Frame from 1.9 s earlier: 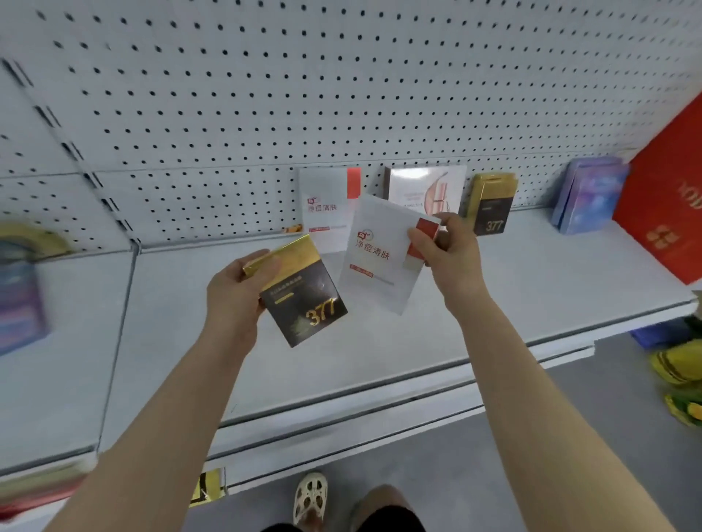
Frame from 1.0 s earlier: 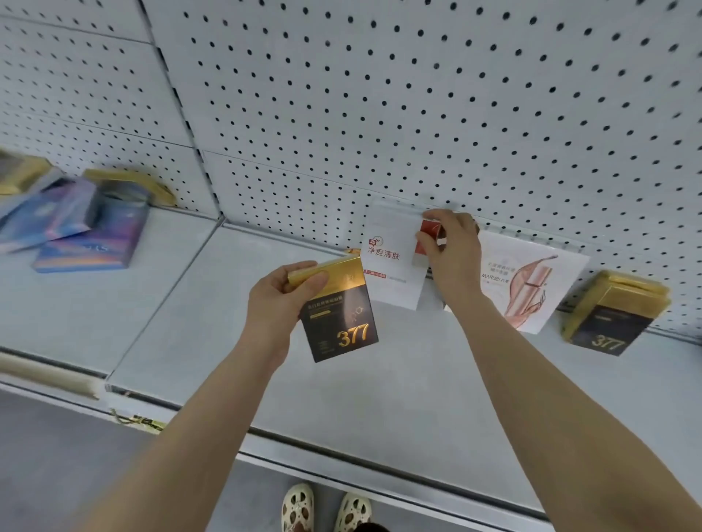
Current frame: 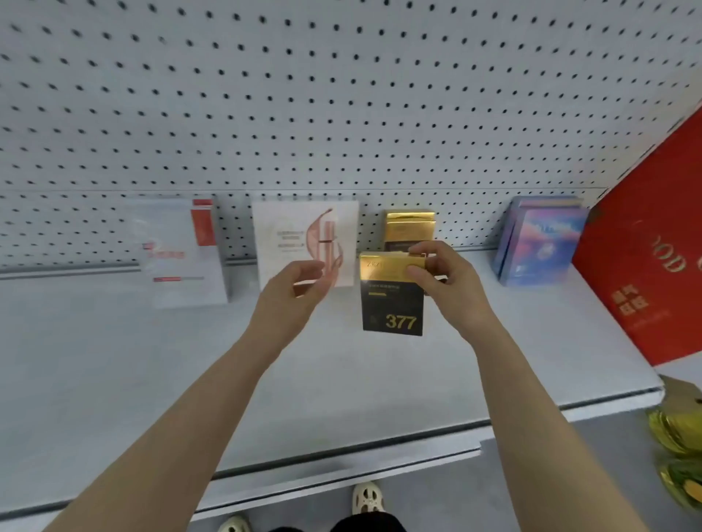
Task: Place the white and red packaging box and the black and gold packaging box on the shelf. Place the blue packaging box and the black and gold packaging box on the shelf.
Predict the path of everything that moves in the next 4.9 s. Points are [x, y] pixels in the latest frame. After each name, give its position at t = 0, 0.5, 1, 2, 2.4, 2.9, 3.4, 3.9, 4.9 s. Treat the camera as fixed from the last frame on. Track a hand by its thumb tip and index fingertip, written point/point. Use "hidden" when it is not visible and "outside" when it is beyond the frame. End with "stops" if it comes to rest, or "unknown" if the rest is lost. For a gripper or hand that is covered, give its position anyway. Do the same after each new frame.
black and gold 377 box: [393, 293] [408, 259] [409, 260] [401, 261] stops
left hand: [328, 274]/[323, 262] [397, 281]/[388, 264] [396, 282]/[383, 264] outside outside outside outside outside outside
right hand: [410, 267]/[411, 254] [428, 241]/[426, 230] [430, 243]/[427, 228] [19, 460]/[16, 433] outside outside outside outside outside

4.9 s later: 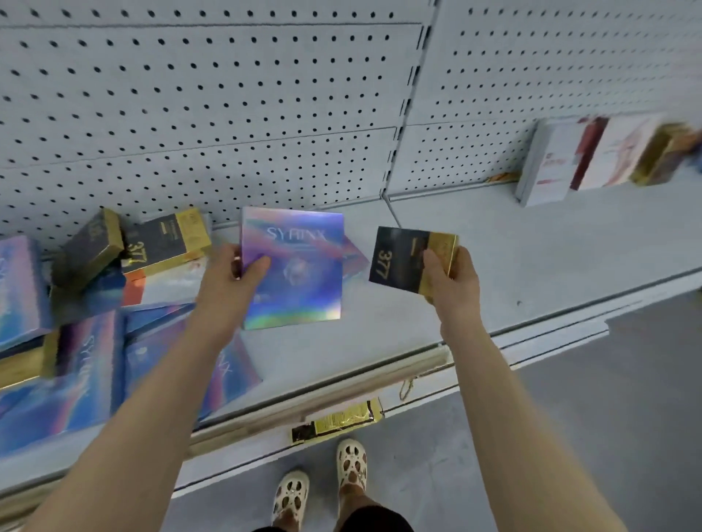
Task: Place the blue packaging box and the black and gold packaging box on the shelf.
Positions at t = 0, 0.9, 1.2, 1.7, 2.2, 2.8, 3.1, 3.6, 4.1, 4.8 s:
black and gold 377 box: [414, 261] outside outside outside outside [665, 168] [662, 169] stops
blue holographic SYRINX box: [292, 268] [647, 354] outside outside outside outside outside outside outside outside
left hand: [270, 257]/[260, 255] [628, 328]/[621, 327] outside outside [684, 178]/[671, 179] outside/[700, 179] outside outside outside outside
right hand: [432, 254]/[434, 255] outside outside outside outside [695, 147]/[694, 137] outside outside outside outside

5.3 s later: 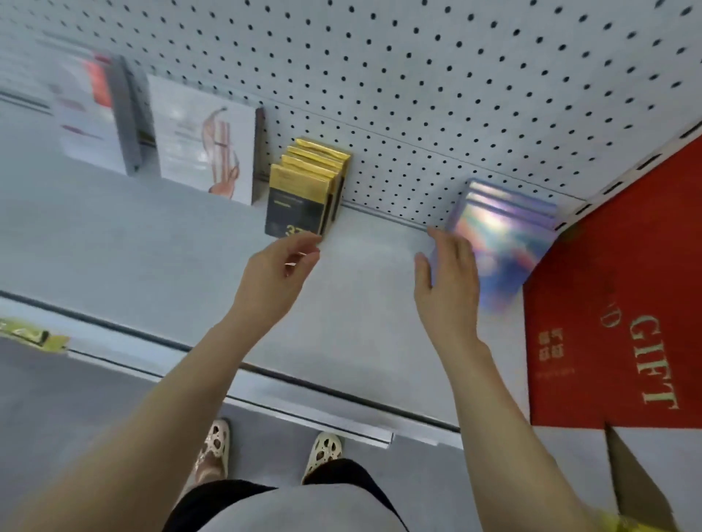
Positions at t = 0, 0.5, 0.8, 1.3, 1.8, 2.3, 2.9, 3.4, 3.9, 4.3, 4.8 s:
left hand: [313, 254]/[320, 238] outside outside outside outside outside outside outside outside outside outside
right hand: [423, 257]/[430, 234] [66, 276]/[68, 263] outside outside outside outside outside outside outside outside outside

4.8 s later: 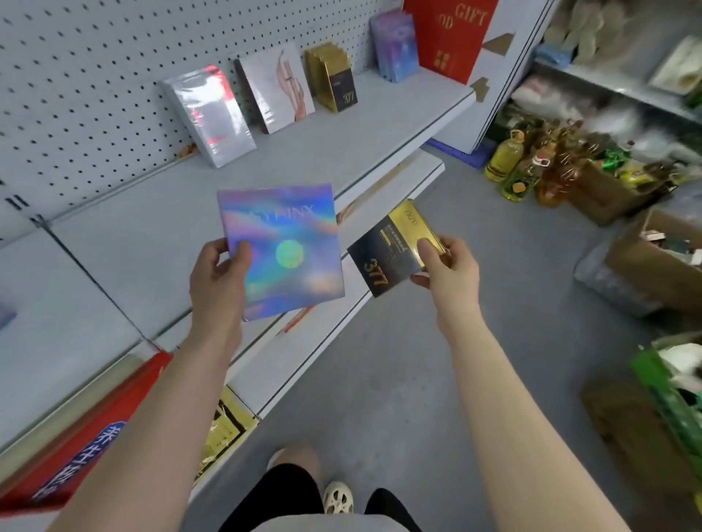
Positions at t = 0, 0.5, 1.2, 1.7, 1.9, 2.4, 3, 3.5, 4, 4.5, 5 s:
black and gold 377 box: [396, 248] [411, 138] [384, 46] [355, 85] [346, 85] stops
blue holographic SYRINX box: [283, 251] [328, 134] [340, 77] [335, 101] [337, 106] [381, 63] [364, 49] stops
left hand: [245, 241]/[242, 244] [300, 125]/[300, 124] [324, 68]/[321, 73] [321, 97]/[324, 95] [325, 101]/[325, 103] [372, 58]/[363, 62] [351, 89]/[335, 55] [351, 87]/[336, 55] [353, 70]/[339, 44] [341, 138]/[328, 134] [272, 317]/[251, 315]
right hand: [425, 240]/[430, 237] [433, 127]/[437, 127] [394, 34]/[395, 27] [360, 63]/[352, 58] [351, 65]/[345, 56] [374, 41]/[367, 39] [359, 32]/[350, 28] [360, 58]/[347, 31] [361, 44]/[354, 26] [347, 108]/[338, 108] [259, 245]/[246, 247]

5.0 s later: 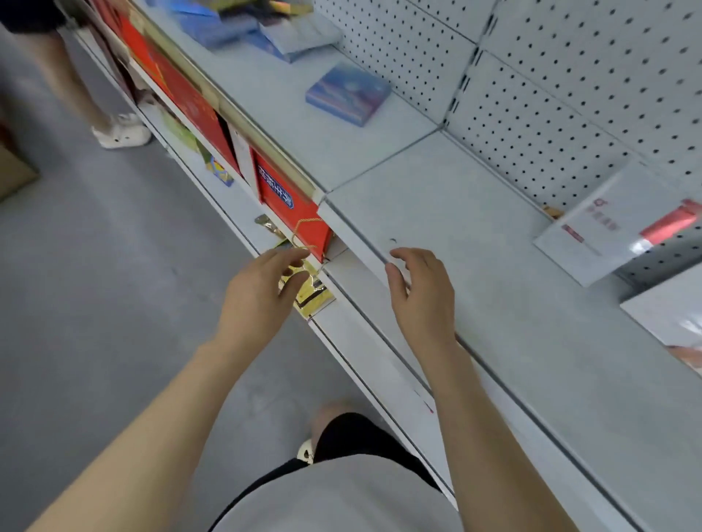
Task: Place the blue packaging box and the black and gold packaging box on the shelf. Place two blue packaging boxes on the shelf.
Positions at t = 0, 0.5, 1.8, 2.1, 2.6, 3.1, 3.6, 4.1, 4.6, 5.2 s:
blue holographic SYRINX box: hidden outside outside outside outside outside outside [171, 111] [453, 307] outside
blue holographic SYRINX box: hidden outside outside outside outside outside [130, 12] [127, 223] [389, 472] outside
left hand: [303, 274]/[307, 254] [204, 121]/[204, 104] outside outside outside outside outside [238, 102]/[253, 124] [507, 272]/[497, 283] outside
right hand: [393, 266]/[393, 255] [279, 99]/[285, 90] outside outside outside outside [172, 70]/[172, 75] [169, 301]/[171, 297] outside outside

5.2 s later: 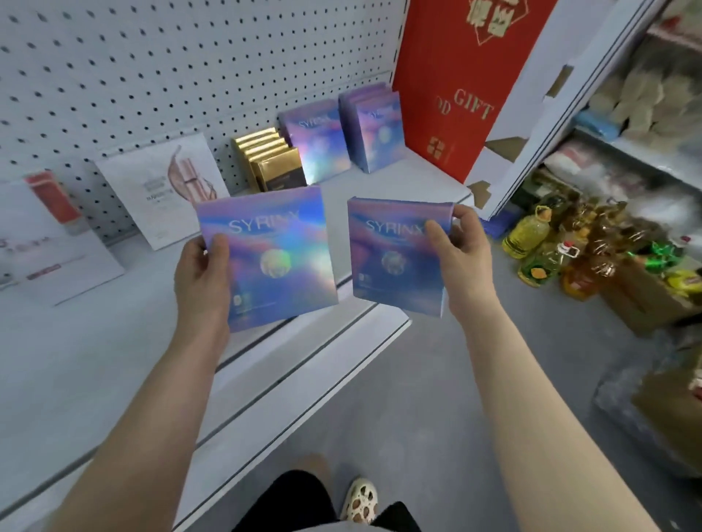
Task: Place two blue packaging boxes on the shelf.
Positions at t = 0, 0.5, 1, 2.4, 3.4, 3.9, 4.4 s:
blue holographic SYRINX box: [269, 258] [264, 168] [284, 151] [337, 139] [338, 138] [339, 135] hidden
blue holographic SYRINX box: [399, 256] [363, 160] [335, 140] [316, 103] [316, 103] [316, 103] hidden
left hand: [220, 229]/[229, 239] [212, 167]/[221, 179] [227, 170]/[243, 178] [349, 182]/[323, 174] [344, 180]/[324, 171] [231, 257]/[227, 246] outside
right hand: [427, 222]/[433, 218] [377, 137]/[375, 119] [344, 120]/[330, 106] [330, 138]/[314, 117] [329, 128]/[314, 107] [272, 204]/[257, 200] outside

